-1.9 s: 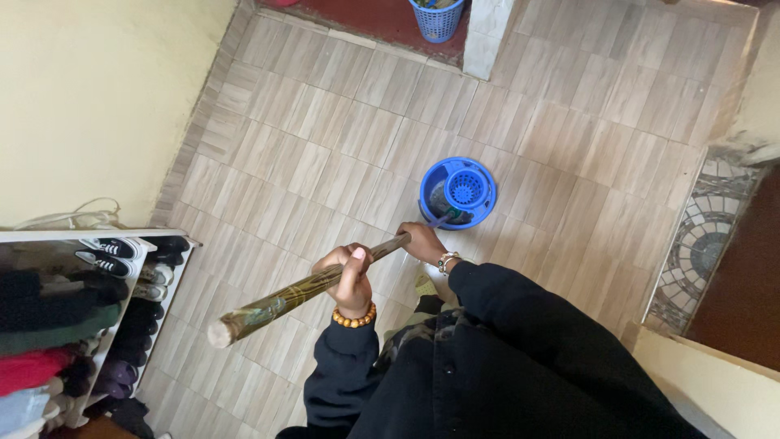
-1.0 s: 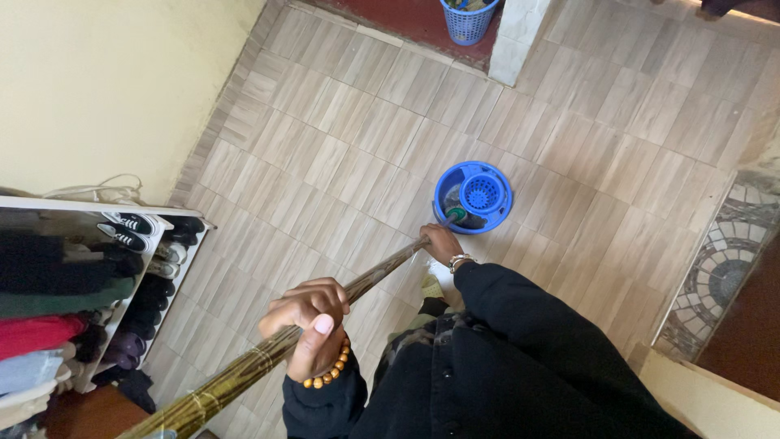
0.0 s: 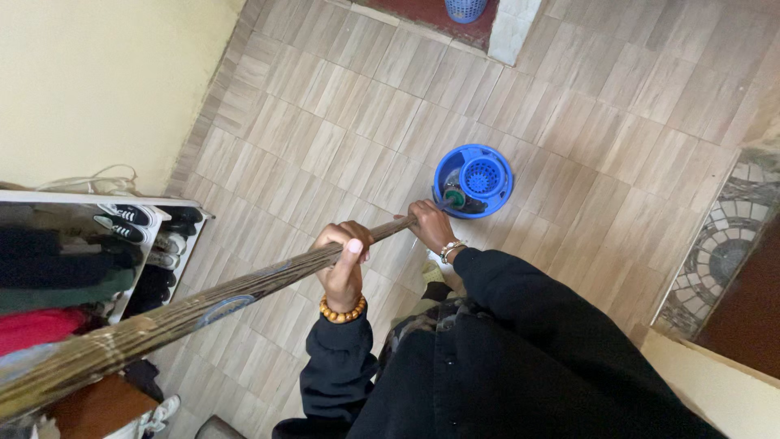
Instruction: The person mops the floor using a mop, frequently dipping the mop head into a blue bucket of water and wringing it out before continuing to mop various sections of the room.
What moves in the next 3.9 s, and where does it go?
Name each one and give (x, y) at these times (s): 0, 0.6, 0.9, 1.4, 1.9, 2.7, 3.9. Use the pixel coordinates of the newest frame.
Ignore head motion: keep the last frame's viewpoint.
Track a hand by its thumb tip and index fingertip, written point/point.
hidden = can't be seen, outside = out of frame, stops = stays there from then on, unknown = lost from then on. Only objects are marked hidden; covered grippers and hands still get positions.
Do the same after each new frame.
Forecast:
mop with wooden handle and green cap: (319, 260) (330, 240) (333, 243) (332, 253) (338, 261) (357, 238) (366, 225)
left hand: (351, 243)/(349, 252) (377, 219)/(369, 239) (368, 220)/(363, 241) (375, 238)/(367, 250) (376, 242)/(366, 254) (320, 269)/(318, 281) (331, 246)/(332, 250)
right hand: (399, 219)/(412, 217) (393, 218)/(401, 214) (391, 219)/(400, 217) (411, 228)/(403, 223) (411, 219)/(401, 212) (393, 224)/(382, 215) (423, 207)/(417, 200)

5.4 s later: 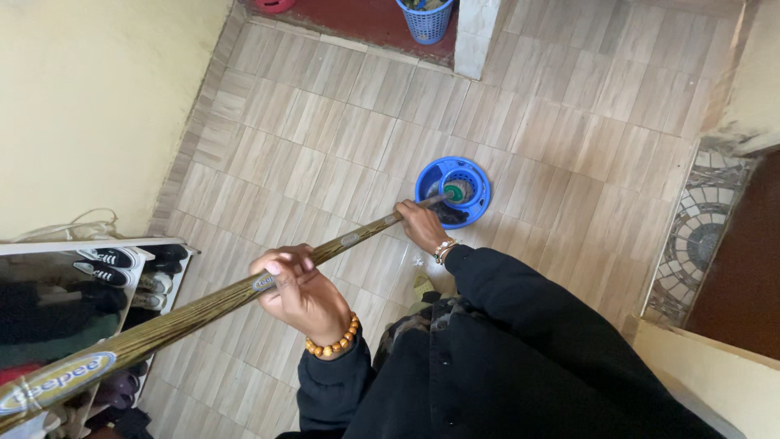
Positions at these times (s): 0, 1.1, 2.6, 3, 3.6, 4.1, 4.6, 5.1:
mop with wooden handle and green cap: (338, 245) (359, 252) (366, 242) (364, 242) (374, 240) (378, 239) (366, 254) (373, 253)
left hand: (267, 265)/(283, 262) (306, 257)/(320, 277) (346, 258)/(330, 276) (331, 236)/(336, 262) (370, 252)/(341, 267) (377, 244)/(356, 262) (325, 254)/(333, 262) (351, 251)/(344, 280)
right hand: (406, 220)/(398, 212) (384, 219)/(398, 224) (369, 231)/(392, 232) (371, 213)/(385, 225) (377, 212)/(393, 225) (379, 212)/(394, 225) (381, 218)/(396, 228) (390, 233)/(401, 233)

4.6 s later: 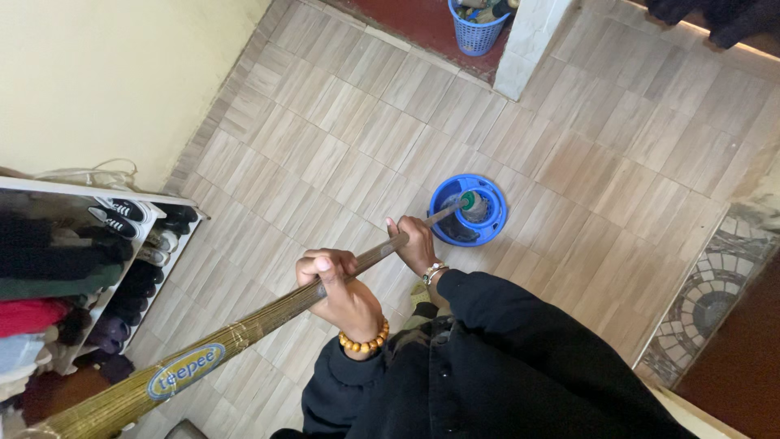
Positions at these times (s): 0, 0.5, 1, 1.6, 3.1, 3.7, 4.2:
mop with wooden handle and green cap: (368, 259) (375, 257) (376, 253) (373, 248) (348, 258) (374, 284) (410, 310)
left hand: (324, 261)/(331, 270) (351, 260)/(340, 288) (358, 269)/(336, 286) (353, 270)/(328, 277) (287, 288)/(284, 301) (272, 352)/(281, 365) outside
right hand: (389, 221)/(403, 233) (396, 235)/(407, 237) (399, 218)/(408, 229) (397, 212)/(404, 223) (395, 218)/(404, 229) (414, 233)/(425, 245) (433, 243)/(450, 256)

